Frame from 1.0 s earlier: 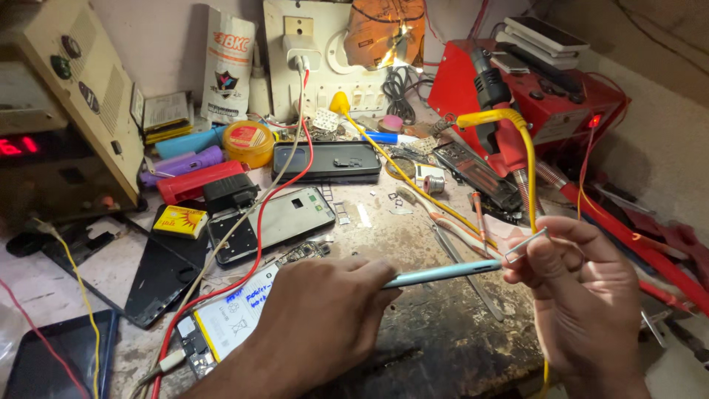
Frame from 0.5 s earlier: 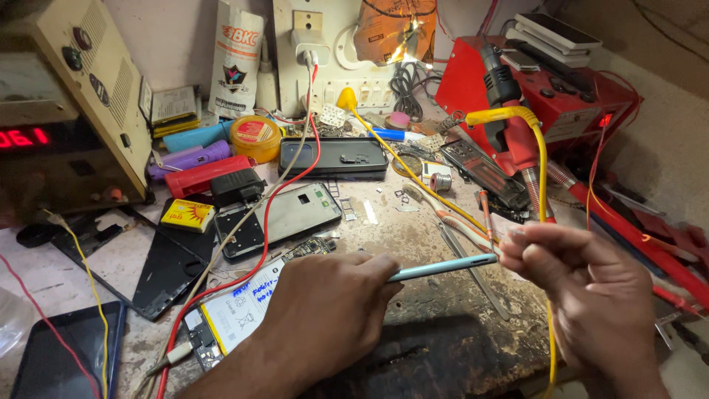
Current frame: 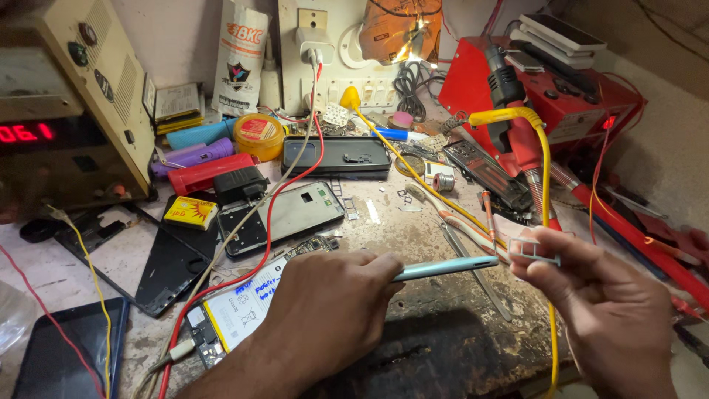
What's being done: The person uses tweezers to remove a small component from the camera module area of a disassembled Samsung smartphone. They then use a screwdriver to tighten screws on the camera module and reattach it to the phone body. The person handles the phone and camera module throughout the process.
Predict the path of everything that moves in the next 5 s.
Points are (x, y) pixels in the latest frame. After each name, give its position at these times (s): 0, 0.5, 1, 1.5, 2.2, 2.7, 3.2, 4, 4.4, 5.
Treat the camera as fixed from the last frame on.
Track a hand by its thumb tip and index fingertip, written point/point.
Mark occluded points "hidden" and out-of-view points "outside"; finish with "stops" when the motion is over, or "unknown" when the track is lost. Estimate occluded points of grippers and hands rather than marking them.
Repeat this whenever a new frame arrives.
light blue smartphone: (429, 268) (423, 270) (423, 274) (426, 269) (416, 264) (405, 249) (438, 242) (438, 238) (409, 245) (380, 254)
small SIM card tray: (534, 253) (521, 258) (508, 264) (495, 269) hidden hidden hidden hidden hidden hidden
left hand: (394, 290)/(384, 286) (395, 289)/(389, 281) (396, 289)/(385, 287) (394, 285)/(381, 284) (400, 284)/(384, 281) (380, 276)/(375, 268) (403, 269)/(407, 242) (415, 280)/(400, 260) (390, 239)/(390, 211) (339, 191)/(353, 178)
right hand: (544, 264)/(540, 240) (510, 282)/(502, 260) (485, 281)/(499, 263) (524, 279)/(520, 262) (474, 277)/(466, 238) (471, 305)/(471, 255) (516, 237)/(485, 204) (482, 234)/(455, 222) (448, 262)/(432, 254) (412, 323)/(410, 277)

